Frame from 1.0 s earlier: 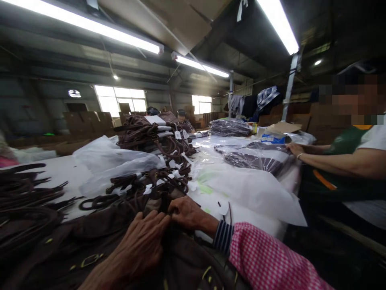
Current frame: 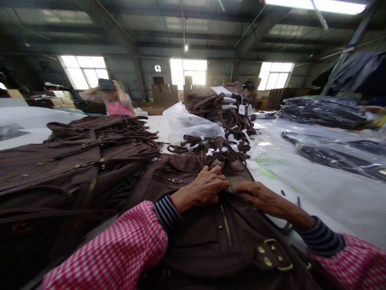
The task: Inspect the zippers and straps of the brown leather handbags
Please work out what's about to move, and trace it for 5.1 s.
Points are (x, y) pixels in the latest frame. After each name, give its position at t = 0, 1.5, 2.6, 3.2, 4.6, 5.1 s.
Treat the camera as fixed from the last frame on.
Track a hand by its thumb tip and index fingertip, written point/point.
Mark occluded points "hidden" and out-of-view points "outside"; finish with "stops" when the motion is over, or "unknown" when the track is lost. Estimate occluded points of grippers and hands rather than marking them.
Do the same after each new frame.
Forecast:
brown leather handbag: (208, 226) (208, 216) (208, 219) (209, 218) (211, 223) (210, 225)
small green sachet: hidden (263, 165) (266, 167) (269, 152) (228, 175) (229, 178)
left hand: (216, 194)/(222, 193) (220, 194)/(228, 195) (221, 191)/(229, 193) (221, 190)/(228, 192) (220, 190)/(228, 192) (225, 186)/(228, 190)
right hand: (240, 193)/(237, 199) (268, 173)/(268, 174) (272, 169)/(272, 170) (266, 154)/(270, 155) (229, 183)/(235, 186) (226, 187)/(226, 190)

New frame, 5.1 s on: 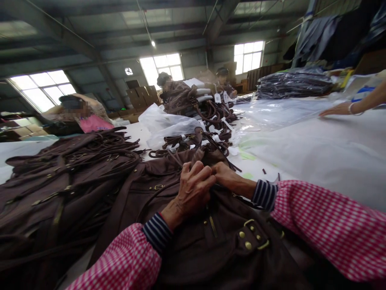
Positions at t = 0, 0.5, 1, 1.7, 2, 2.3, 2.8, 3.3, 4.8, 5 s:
brown leather handbag: (198, 224) (197, 224) (197, 222) (197, 219) (198, 218) (199, 222) (194, 234) (194, 237) (189, 220) (185, 208)
left hand: (207, 182)/(210, 185) (204, 185)/(210, 186) (207, 181)/(211, 185) (202, 190)/(212, 189) (203, 188)/(211, 189) (208, 196)/(218, 194) (206, 194)/(203, 208) (201, 207)/(213, 196) (227, 228)/(221, 204) (224, 228)/(220, 205)
right hand: (209, 181)/(210, 184) (220, 180)/(212, 171) (223, 187)/(218, 191) (245, 151)/(241, 144) (251, 143)/(246, 136) (241, 168)/(237, 172) (220, 185)/(220, 188) (215, 196)/(215, 192) (228, 199)/(228, 201) (220, 179)/(221, 182)

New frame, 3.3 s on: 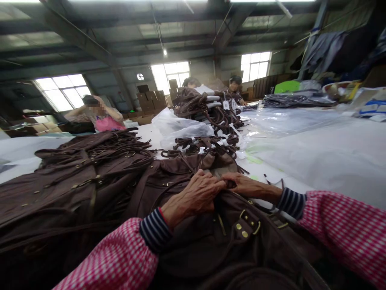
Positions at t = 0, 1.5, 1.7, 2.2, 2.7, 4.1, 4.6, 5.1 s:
brown leather handbag: (205, 227) (201, 212) (196, 202) (204, 210) (205, 214) (208, 214) (207, 214) (207, 218)
coiled brown strap with clasp: hidden hidden hidden (226, 142) (224, 149) (246, 173) stops
left hand: (211, 201)/(223, 192) (237, 218)/(230, 199) (234, 219)/(230, 200) (228, 183)/(221, 185) (227, 187)/(221, 189) (224, 182)/(220, 186) (226, 183)/(221, 187) (227, 184)/(221, 187)
right hand: (225, 192)/(224, 189) (236, 196)/(236, 198) (228, 178)/(229, 182) (223, 168)/(223, 170) (219, 142)/(219, 140) (281, 173)/(266, 169) (266, 169)/(264, 174) (255, 163)/(257, 166)

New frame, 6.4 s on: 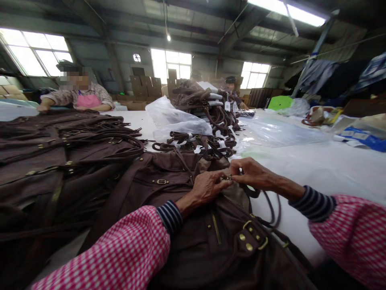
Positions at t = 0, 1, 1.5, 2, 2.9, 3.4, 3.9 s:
coiled brown strap with clasp: (246, 184) (238, 191) stops
left hand: (232, 182)/(228, 180) (224, 189)/(225, 187) (222, 186)/(228, 187) (223, 185)/(229, 186) (223, 184)/(230, 186) (223, 188)/(227, 189) (225, 181)/(224, 182)
right hand: (235, 177)/(239, 179) (247, 186)/(252, 192) (257, 173)/(260, 174) (259, 181)/(262, 181) (259, 182)/(260, 180) (251, 185)/(253, 185) (254, 170)/(254, 171)

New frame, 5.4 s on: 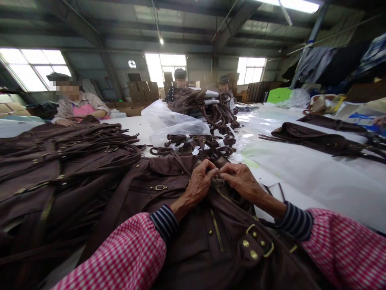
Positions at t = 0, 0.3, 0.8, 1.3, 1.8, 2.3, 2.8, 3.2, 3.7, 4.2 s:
coiled brown strap with clasp: (228, 185) (229, 185) (243, 185) (243, 187) (244, 187) (242, 186) (243, 183) stops
left hand: (217, 169)/(215, 173) (217, 168)/(214, 172) (214, 174)/(216, 174) (212, 177)/(214, 176) (211, 177)/(216, 174) (210, 172)/(212, 170) (210, 171)/(213, 170) (208, 178)/(214, 177) (210, 176)/(212, 178) (205, 175)/(209, 173)
right hand: (221, 174)/(220, 177) (219, 173)/(219, 176) (229, 174)/(230, 178) (233, 171)/(234, 175) (236, 172)/(235, 175) (234, 175)/(235, 179) (231, 176)/(232, 180) (227, 178)/(227, 180) (227, 175)/(227, 178) (227, 174)/(226, 177)

